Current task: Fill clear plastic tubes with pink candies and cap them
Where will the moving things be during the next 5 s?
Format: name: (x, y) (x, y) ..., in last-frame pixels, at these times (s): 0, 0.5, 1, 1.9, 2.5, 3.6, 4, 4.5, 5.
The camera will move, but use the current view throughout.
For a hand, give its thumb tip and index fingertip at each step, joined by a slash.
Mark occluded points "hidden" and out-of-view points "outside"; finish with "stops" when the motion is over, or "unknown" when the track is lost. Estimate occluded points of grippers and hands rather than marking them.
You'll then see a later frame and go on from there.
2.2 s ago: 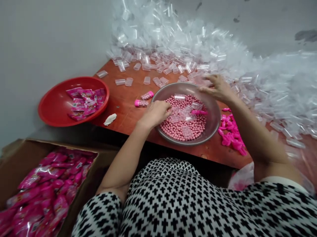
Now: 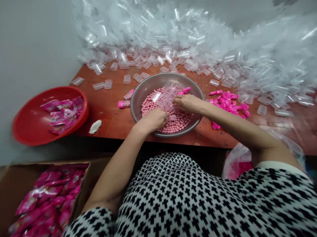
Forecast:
clear plastic candy tube: (166, 117) (173, 114) (182, 110) (182, 103) (180, 105) (173, 109) (181, 112) (169, 101) (146, 103)
pink plastic cap: hidden hidden hidden hidden (187, 102) (180, 101) (187, 107) (173, 93) (146, 98)
left hand: (166, 119)/(165, 119) (175, 118)/(173, 122) (196, 114)/(194, 107) (182, 112)/(181, 108) (175, 112)/(176, 107) (161, 104)/(166, 99) (170, 113)/(172, 106) (150, 99)/(152, 93) unknown
right hand: (178, 106)/(174, 104) (223, 102)/(218, 102) (218, 102)/(215, 102) unknown

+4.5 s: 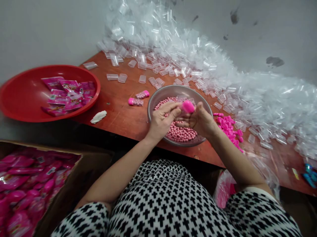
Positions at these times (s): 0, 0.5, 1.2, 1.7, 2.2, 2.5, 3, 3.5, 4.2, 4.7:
clear plastic candy tube: (183, 113) (161, 108) (133, 103) stops
pink plastic cap: (188, 107) (161, 104) (126, 100) stops
clear plastic candy tube: hidden (169, 105) (181, 108) (193, 115) (204, 122) (205, 122) (197, 119) (194, 121) stops
pink plastic cap: hidden hidden hidden hidden hidden (211, 130) (206, 116) (197, 116) stops
right hand: (196, 103)/(181, 110) (174, 104)/(168, 102) (185, 113)/(180, 107) (226, 120)/(222, 119) (216, 124)/(215, 126) (212, 128)/(214, 127) (205, 123)/(205, 117) (198, 125)/(197, 116) (199, 122)/(195, 114) (198, 124)/(194, 119)

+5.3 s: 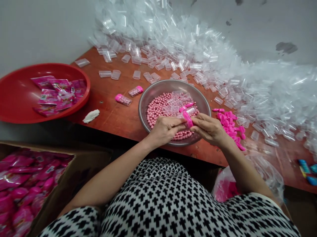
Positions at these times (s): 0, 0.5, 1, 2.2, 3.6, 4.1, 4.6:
clear plastic candy tube: (185, 122) (184, 123) (179, 116) (134, 89) hidden (135, 87) (135, 87)
pink plastic cap: (188, 119) (191, 122) (181, 106) (138, 86) hidden (142, 87) (142, 87)
clear plastic candy tube: hidden hidden hidden hidden hidden (168, 110) (189, 123)
left hand: (187, 125)/(190, 125) (185, 123)/(188, 121) (178, 114)/(178, 111) (144, 83)/(144, 78) unknown
right hand: (190, 127)/(184, 121) (180, 129)/(171, 111) (172, 128)/(179, 96) (178, 117)/(180, 101) (142, 189)/(134, 184) (181, 161)/(175, 157) (212, 143)/(206, 141)

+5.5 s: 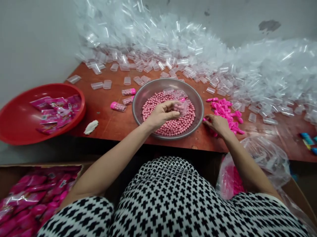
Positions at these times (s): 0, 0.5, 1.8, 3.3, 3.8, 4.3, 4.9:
clear plastic candy tube: (180, 108) (180, 110) (183, 114) (174, 112) (173, 111) (158, 106) (166, 110)
pink plastic cap: hidden hidden (191, 118) (183, 117) (173, 103) (168, 122) (173, 109)
left hand: (182, 116)/(183, 106) (180, 114)/(180, 112) (184, 118)/(186, 111) (176, 118)/(175, 109) (176, 118)/(176, 109) (161, 106)/(162, 101) (163, 109)/(166, 107)
right hand: (204, 120)/(206, 119) (213, 126)/(205, 125) (193, 111)/(189, 107) (182, 121)/(182, 122) (178, 104)/(174, 101) (174, 119)/(173, 119) (169, 112)/(170, 106)

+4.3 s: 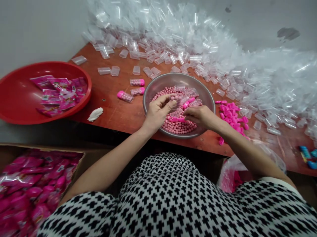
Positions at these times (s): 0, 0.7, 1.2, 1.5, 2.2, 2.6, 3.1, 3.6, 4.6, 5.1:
clear plastic candy tube: (174, 101) (180, 107) (181, 107) (181, 108) (180, 112) (180, 111) (182, 115) (181, 112) (138, 88) hidden
pink plastic cap: (178, 119) (185, 106) (187, 106) (186, 105) (184, 109) (188, 107) (186, 111) (184, 107) (140, 80) hidden
left hand: (179, 102)/(178, 97) (181, 105)/(181, 104) (180, 106)/(182, 102) (183, 112)/(186, 108) (183, 113)/(186, 110) (181, 111)/(185, 105) (182, 113)/(187, 110) (179, 111)/(183, 107) (141, 78)/(141, 76) (183, 89)/(183, 88)
right hand: (185, 117)/(183, 116) (181, 109)/(183, 103) (190, 108)/(186, 97) (187, 111)/(181, 102) (188, 116)/(183, 105) (203, 108)/(194, 104) (185, 106)/(179, 113) (184, 97)/(175, 111) (220, 100)/(211, 102) (239, 108)/(233, 109)

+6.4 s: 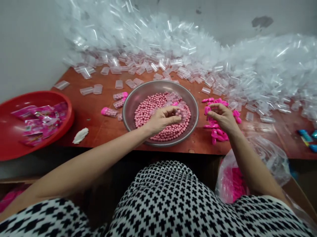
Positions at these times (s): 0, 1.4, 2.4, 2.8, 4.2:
clear plastic candy tube: (179, 115) (166, 117) (170, 121) (168, 119) (119, 104)
pink plastic cap: (208, 111) (170, 113) (175, 117) (172, 114) (122, 100)
left hand: (184, 119)/(184, 113) (167, 119)/(172, 115) (169, 121)/(174, 117) (166, 118)/(172, 115) unknown
right hand: (206, 113)/(207, 107) (174, 120)/(164, 112) (174, 117)/(167, 121) (169, 114)/(165, 116) (217, 112)/(213, 112)

